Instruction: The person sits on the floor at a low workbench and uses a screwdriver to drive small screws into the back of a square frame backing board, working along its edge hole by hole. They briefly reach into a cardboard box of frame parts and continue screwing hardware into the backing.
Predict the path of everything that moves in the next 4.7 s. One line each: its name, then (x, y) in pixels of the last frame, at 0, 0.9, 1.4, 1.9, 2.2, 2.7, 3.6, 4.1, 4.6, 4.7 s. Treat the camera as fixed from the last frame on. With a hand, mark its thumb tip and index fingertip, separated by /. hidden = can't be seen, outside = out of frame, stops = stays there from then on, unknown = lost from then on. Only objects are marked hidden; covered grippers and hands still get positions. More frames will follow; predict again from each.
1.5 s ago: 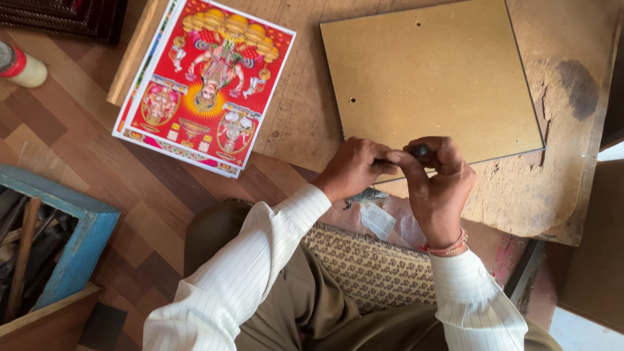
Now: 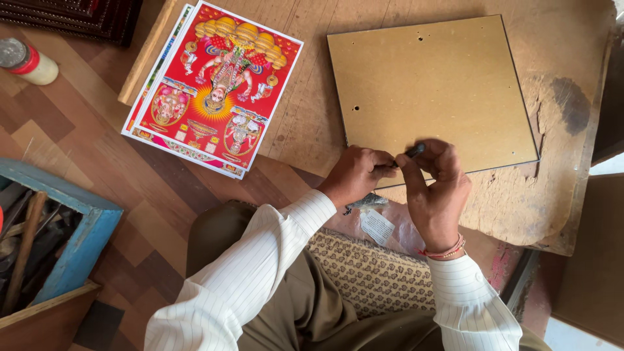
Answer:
right hand: (405, 157)/(419, 145) (407, 161)/(411, 148) (413, 160)/(420, 139) (409, 158)/(414, 136) (406, 158)/(409, 137) (404, 159)/(407, 136) (403, 155)/(418, 153) (411, 162)/(412, 148) (404, 160)/(410, 156) (404, 160)/(411, 157)

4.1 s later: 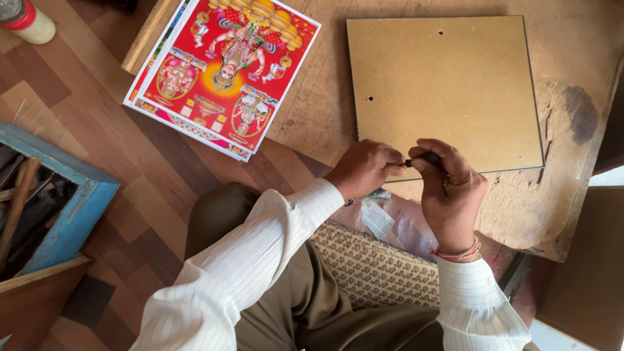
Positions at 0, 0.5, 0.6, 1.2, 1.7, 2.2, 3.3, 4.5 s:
tan frame backing board: (444, 98) (444, 98) (444, 98) (444, 98) (439, 100) (403, 102) (419, 98) (419, 98)
black-handled screwdriver: (420, 160) (423, 160) (423, 160) (427, 158) (435, 207) (489, 170) (452, 196) (434, 197)
left hand: (406, 172)/(398, 169) (407, 174)/(396, 167) (407, 174)/(397, 167) (403, 172)/(397, 166) (357, 111)/(345, 96) (370, 176)/(370, 181) (335, 194)/(335, 196) (336, 192)/(335, 191)
right hand: (419, 159)/(423, 145) (412, 156)/(419, 152) (412, 156)/(420, 153) (414, 154)/(427, 153) (437, 186)/(444, 181) (470, 170)/(476, 151) (436, 188)/(444, 182) (417, 189)/(425, 184)

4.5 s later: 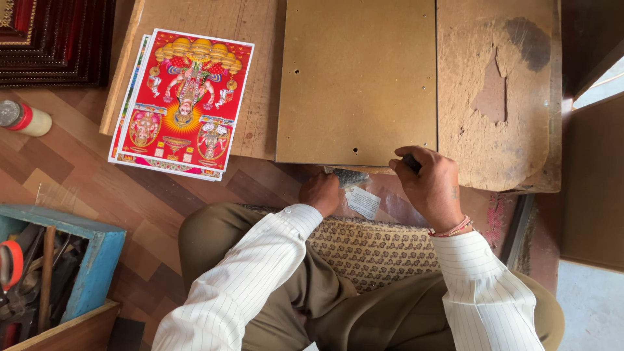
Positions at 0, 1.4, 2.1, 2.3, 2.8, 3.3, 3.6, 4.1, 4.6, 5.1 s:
black-handled screwdriver: (411, 164) (387, 168) (425, 147) (415, 141) (400, 143) (396, 145) (395, 148) (394, 148) (397, 147) (399, 142)
left hand: (332, 189)/(331, 188) (354, 156)/(354, 157) (358, 155)/(356, 155) (360, 152)/(358, 153) (367, 153)/(364, 152) (365, 154)/(367, 156) (365, 153)/(370, 155) (365, 151)/(373, 156) stops
right hand: (393, 161)/(400, 154) (377, 173)/(382, 165) (417, 145)/(426, 112) (408, 142)/(423, 109) (395, 146)/(411, 114) (390, 148)/(412, 116) (386, 150)/(408, 125) (385, 149)/(405, 127) (389, 147)/(410, 123) (394, 142)/(413, 117)

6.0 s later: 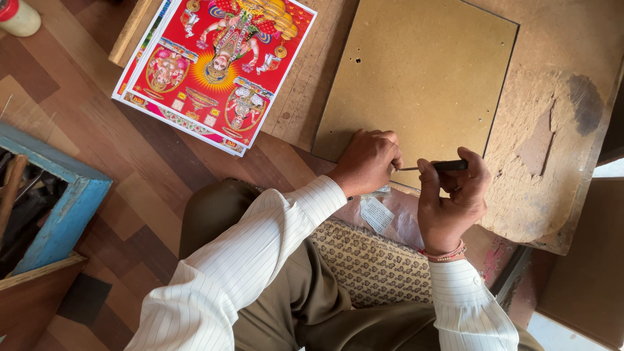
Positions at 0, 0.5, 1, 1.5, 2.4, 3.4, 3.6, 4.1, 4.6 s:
left hand: (387, 165)/(394, 171) (389, 165)/(394, 171) (386, 163)/(396, 171) (385, 164)/(396, 171) (389, 164)/(398, 172) (388, 166)/(402, 173) (392, 166)/(402, 172) (410, 168)/(414, 169) (420, 168)/(425, 167)
right hand: (425, 162)/(462, 150) (429, 165)/(466, 144) (429, 171)/(463, 152) (421, 170)/(451, 162) (426, 166)/(460, 169) (422, 164)/(442, 142) (418, 163)/(438, 155) (431, 162)/(446, 144) (429, 155)/(443, 149)

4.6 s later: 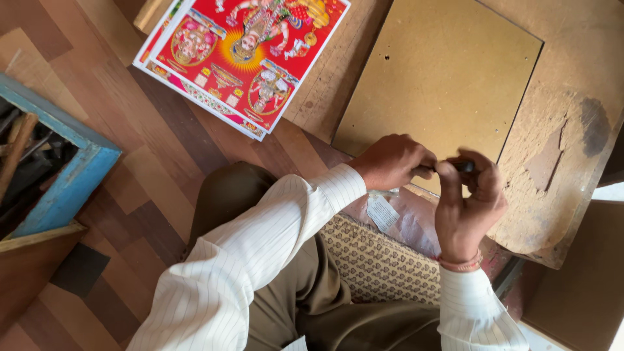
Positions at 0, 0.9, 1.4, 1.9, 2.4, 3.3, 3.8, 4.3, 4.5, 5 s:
black-handled screwdriver: (454, 167) (453, 169) (453, 174) (448, 170) (457, 171) (453, 171) (447, 167) (452, 169) (453, 170) (504, 228)
left hand: (429, 172)/(434, 171) (427, 176)/(432, 171) (429, 178)/(423, 173) (424, 171)/(426, 173) (432, 175)/(431, 171) (429, 175)/(423, 173) (429, 177)/(427, 172) (430, 177)/(423, 174) (430, 176)/(428, 172) (377, 89)/(375, 79)
right hand: (444, 159)/(459, 155) (437, 159)/(461, 170) (440, 167)/(459, 174) (446, 173)/(454, 149) (443, 163)/(458, 162) (446, 165)/(463, 167) (448, 166)/(450, 159) (446, 166)/(455, 165) (447, 167)/(457, 165) (542, 207)/(527, 215)

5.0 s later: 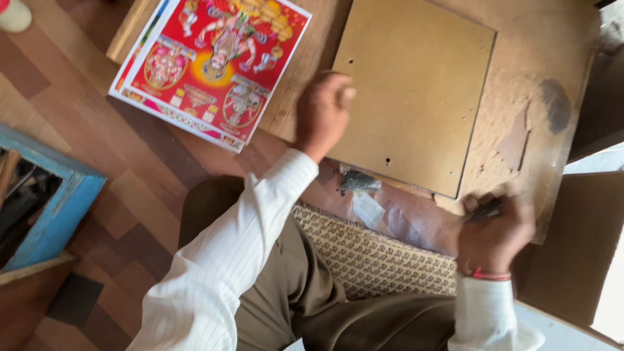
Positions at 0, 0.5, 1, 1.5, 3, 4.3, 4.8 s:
tan frame backing board: (408, 90) (406, 99) (413, 113) (423, 117) (413, 113) stops
black-handled screwdriver: (485, 210) (446, 198) (477, 183) (424, 207) (435, 183) (421, 173) (403, 157)
left hand: (349, 92)/(346, 83) (341, 122)/(334, 115) (390, 201)/(391, 201) (317, 178)/(319, 179) (315, 88)/(309, 81) (368, 158)/(366, 158) (361, 148)/(366, 143)
right hand: (516, 185)/(504, 195) (433, 190)/(434, 185) (470, 176)/(477, 168) (412, 213)/(419, 177) (419, 183)/(436, 187) (409, 170)/(418, 160) (390, 161)/(399, 149)

